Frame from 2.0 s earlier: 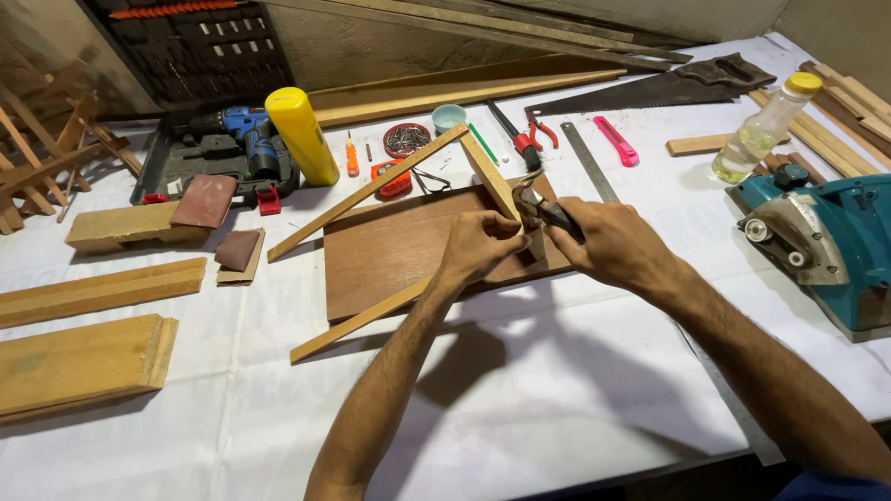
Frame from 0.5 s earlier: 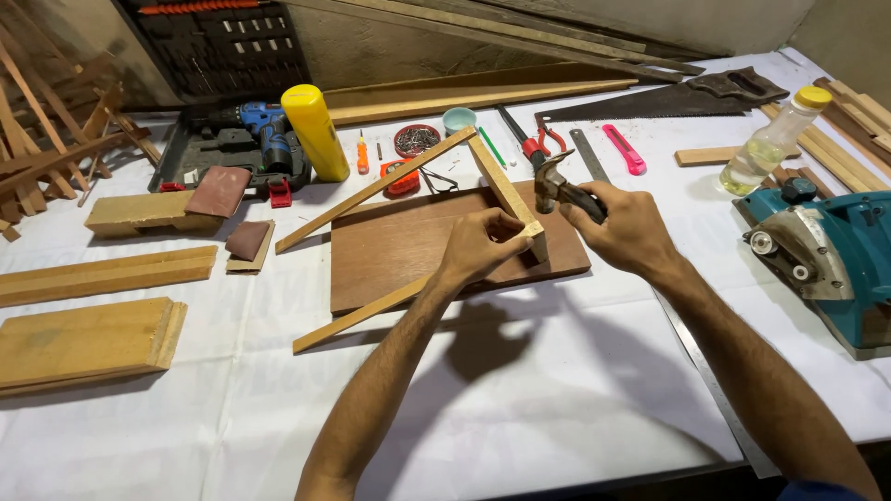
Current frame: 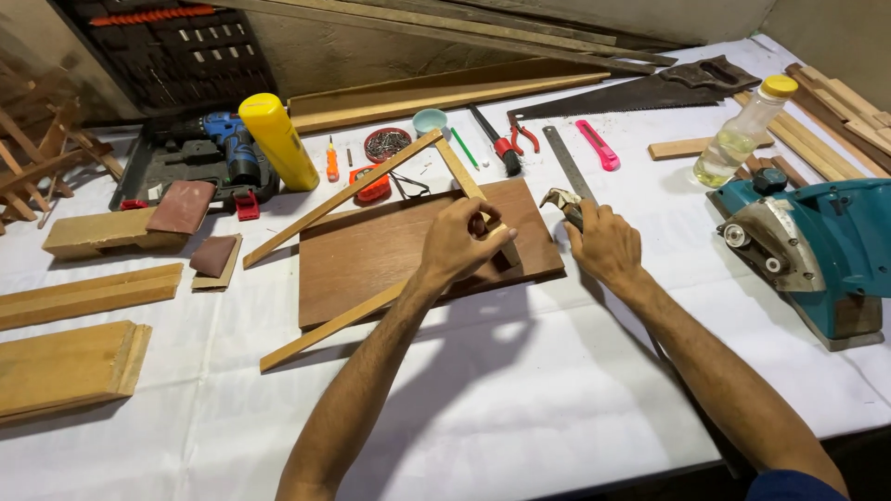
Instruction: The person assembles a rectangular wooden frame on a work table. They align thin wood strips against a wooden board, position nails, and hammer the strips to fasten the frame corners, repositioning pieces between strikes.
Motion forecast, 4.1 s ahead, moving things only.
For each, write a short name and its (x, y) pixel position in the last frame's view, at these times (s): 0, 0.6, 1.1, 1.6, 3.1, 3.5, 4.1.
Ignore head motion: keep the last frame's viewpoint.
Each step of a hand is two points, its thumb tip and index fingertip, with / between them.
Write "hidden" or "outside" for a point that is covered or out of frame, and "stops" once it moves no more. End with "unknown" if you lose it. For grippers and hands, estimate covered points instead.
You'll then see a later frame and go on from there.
claw hammer: (569, 210) (530, 214) (496, 235) (496, 235) (496, 235) (496, 235) (622, 188)
wooden frame of two strips and an end panel: (466, 184) (449, 185) (464, 188) (505, 189) (558, 187) (556, 184) (580, 175)
long steel ruler: (613, 250) (613, 250) (613, 250) (613, 250) (613, 250) (649, 282) (659, 286)
left hand: (513, 234)/(494, 223) (499, 229)/(488, 229) (441, 293)/(425, 282) (470, 272)/(448, 267) (508, 278)/(487, 261) (579, 241)/(573, 223) (629, 249)/(630, 213)
right hand: (565, 227)/(583, 209) (546, 240)/(559, 214) (465, 211)/(483, 179) (522, 204)/(535, 207) (563, 205)/(578, 196) (626, 253)/(654, 245) (642, 263)/(658, 255)

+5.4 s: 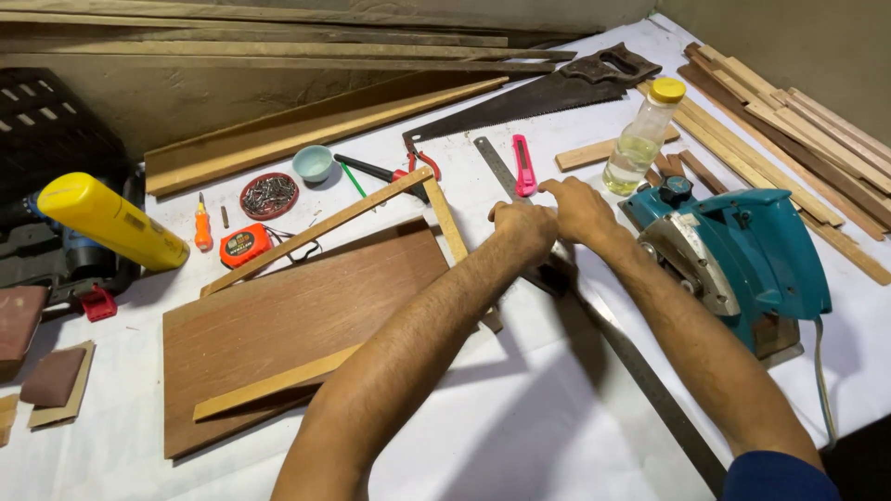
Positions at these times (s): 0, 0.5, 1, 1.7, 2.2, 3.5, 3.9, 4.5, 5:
claw hammer: (543, 271) (543, 271) (543, 271) (509, 251) (508, 256) (537, 250) stops
long steel ruler: (592, 313) (581, 282) (582, 290) (594, 304) (594, 289) (398, 351) stops
left hand: (531, 250)/(531, 230) (516, 236)/(511, 219) (519, 235)/(520, 217) (545, 288)/(555, 274) (545, 297)/(549, 289) (407, 364)/(421, 335) (212, 423)/(215, 403) outside outside
right hand: (547, 214)/(542, 190) (533, 191)/(535, 180) (542, 200)/(539, 178) (594, 309)/(588, 291) (593, 300)/(581, 282) (462, 297)/(455, 260) (267, 356)/(251, 329) (19, 470)/outside outside

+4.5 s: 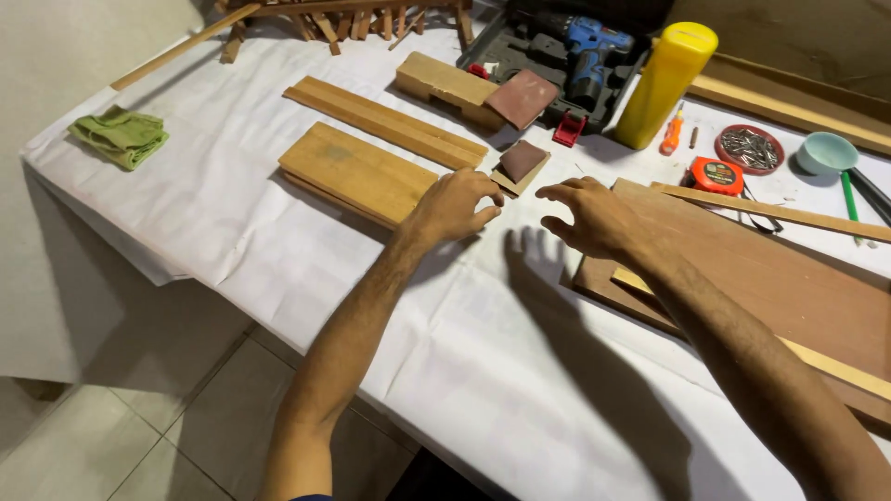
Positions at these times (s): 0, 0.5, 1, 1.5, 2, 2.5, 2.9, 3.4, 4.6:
wooden frame of two strips and an end panel: (794, 217) (794, 217) (794, 217) (794, 217) (794, 217) (794, 217) (794, 217) (794, 217) outside
short light wooden board: (359, 171) (372, 188) (377, 168) (404, 145) (394, 150) (469, 151) (554, 173) (574, 194) (607, 216)
left hand: (497, 210)/(496, 203) (391, 164)/(390, 161) (322, 130)/(317, 123) (373, 146)/(366, 129) (389, 148)/(370, 143) (486, 140)/(440, 128) (592, 179)/(553, 150) (601, 182)/(590, 141) (661, 216)/(661, 170)
right hand: (546, 223)/(541, 197) (410, 240)/(413, 162) (393, 187)/(398, 131) (441, 124)/(441, 136) (413, 170)/(429, 163) (487, 192)/(495, 182) (560, 239)/(579, 229) (681, 253)/(690, 225) (792, 198)/(784, 181)

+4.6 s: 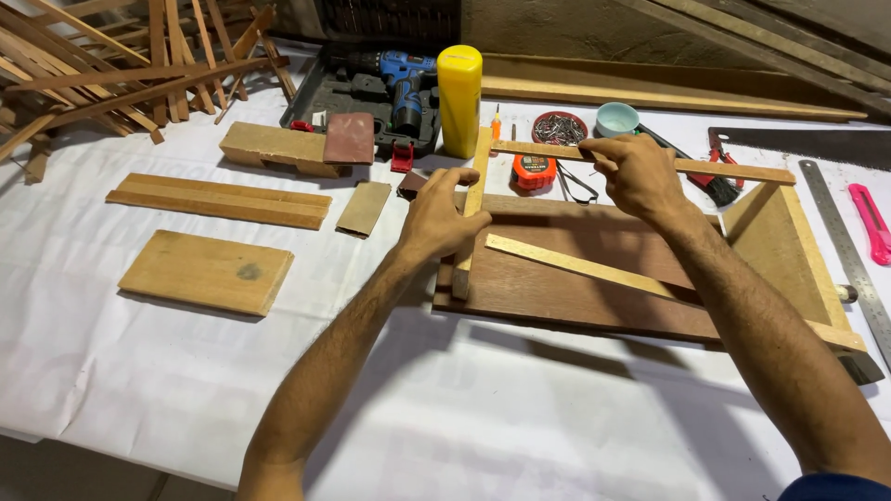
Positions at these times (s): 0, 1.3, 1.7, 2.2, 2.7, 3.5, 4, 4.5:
wooden frame of two strips and an end panel: (787, 262) (778, 202) (774, 215) (775, 227) (776, 232) (772, 259) (773, 273) (754, 285)
short light wooden board: (472, 216) (478, 237) (480, 248) stops
left hand: (483, 220)/(471, 175) (496, 157)/(493, 129) (494, 151)/(495, 136) (490, 149)/(491, 138) (484, 149)/(490, 145) (491, 141)/(491, 138) (497, 144)/(491, 149) (507, 118)/(502, 115)
right hand: (593, 165)/(583, 151) (501, 164)/(503, 137) (500, 164)/(503, 143) (502, 159)/(499, 148) (499, 151)/(496, 135) (503, 159)/(502, 143) (508, 164)/(507, 150) (519, 140)/(521, 130)

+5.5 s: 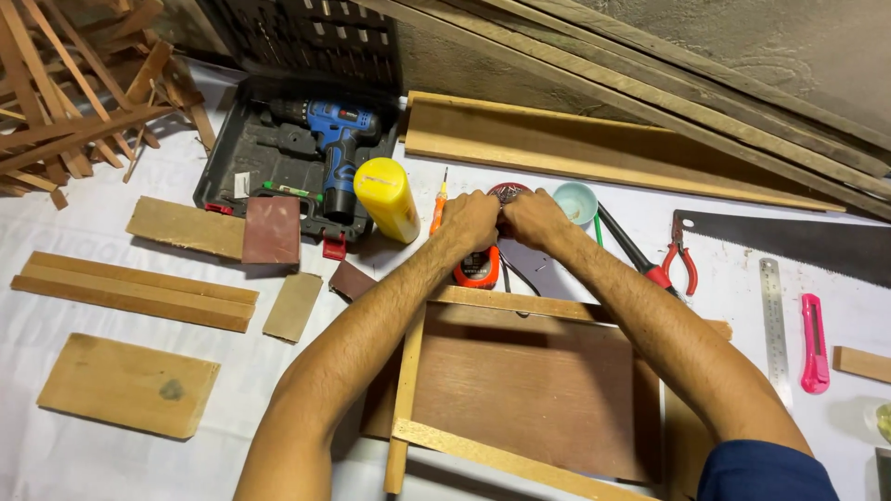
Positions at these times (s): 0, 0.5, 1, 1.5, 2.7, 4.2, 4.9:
claw hammer: (767, 493) (767, 493) (767, 493) (767, 493) (795, 464) (443, 265) (420, 267)
short light wooden board: (408, 387) (408, 387) (408, 387) (408, 387) (408, 387) (409, 363) (407, 371)
left hand: (487, 234)/(484, 222) (489, 236)/(481, 220) (489, 230)/(490, 222) (589, 281)/(589, 270) (829, 448)/(824, 439) (400, 285)/(396, 276) (398, 285)/(397, 279)
right hand: (501, 233)/(504, 229) (508, 225)/(501, 207) (512, 223)/(509, 209) (590, 261)/(595, 246) (768, 449)/(794, 436) (446, 274)/(447, 235) (412, 282)/(417, 246)

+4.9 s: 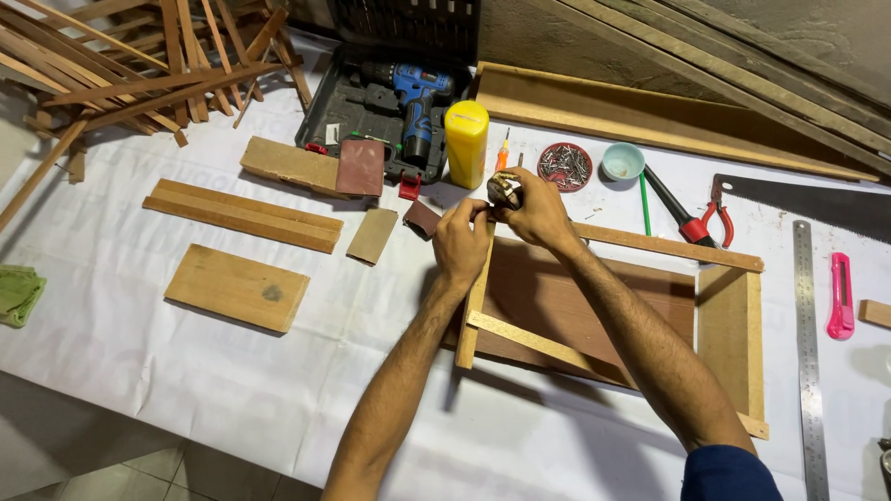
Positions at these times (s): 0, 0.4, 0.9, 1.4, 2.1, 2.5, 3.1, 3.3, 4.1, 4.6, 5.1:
claw hammer: (505, 193) (507, 197) (516, 193) (524, 186) (537, 186) (523, 197) (531, 196) (537, 192) (515, 189) (519, 188) (511, 196)
left hand: (483, 211)/(482, 205) (483, 210)/(482, 199) (487, 208)/(483, 202) (491, 208)/(492, 202) (492, 210)/(493, 202) (487, 211)/(491, 199) (491, 210)/(493, 203) (488, 215)/(492, 204) (488, 215)/(474, 211) (501, 211)/(477, 206) (490, 218)/(472, 204)
right hand: (493, 212)/(499, 183) (492, 207)/(500, 181) (502, 214)/(514, 200) (507, 203)/(515, 195) (531, 200)/(532, 186) (521, 210)/(525, 200) (528, 208)/(531, 208) (527, 207)/(537, 198) (504, 210)/(522, 191) (510, 211)/(528, 192) (518, 213)/(521, 205)

